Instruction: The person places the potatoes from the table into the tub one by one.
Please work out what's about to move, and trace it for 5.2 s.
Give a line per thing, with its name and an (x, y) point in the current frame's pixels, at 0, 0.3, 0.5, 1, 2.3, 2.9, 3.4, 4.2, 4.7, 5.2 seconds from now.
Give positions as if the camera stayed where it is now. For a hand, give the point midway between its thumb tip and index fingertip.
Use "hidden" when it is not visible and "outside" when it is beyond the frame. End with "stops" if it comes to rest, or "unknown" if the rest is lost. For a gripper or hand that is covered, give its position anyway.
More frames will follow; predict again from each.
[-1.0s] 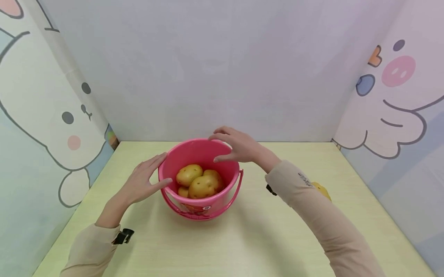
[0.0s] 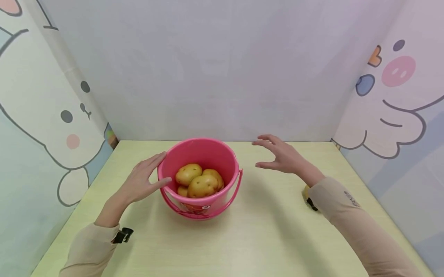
yellow potato: (309, 196) (309, 196) (309, 196) (309, 196) (317, 197) (316, 197) (317, 196) (314, 187) (309, 182) (302, 177)
right hand: (256, 156) (267, 160) (276, 164) (290, 175) (312, 200) (312, 201) (312, 199) (311, 191) (306, 188) (299, 183)

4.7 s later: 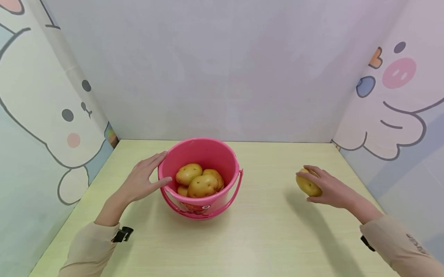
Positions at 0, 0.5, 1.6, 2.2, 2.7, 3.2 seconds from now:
yellow potato: (309, 182) (303, 177) (276, 153) (246, 140) (226, 137) (209, 139)
right hand: (306, 189) (299, 184) (271, 162) (240, 150) (219, 147) (204, 147)

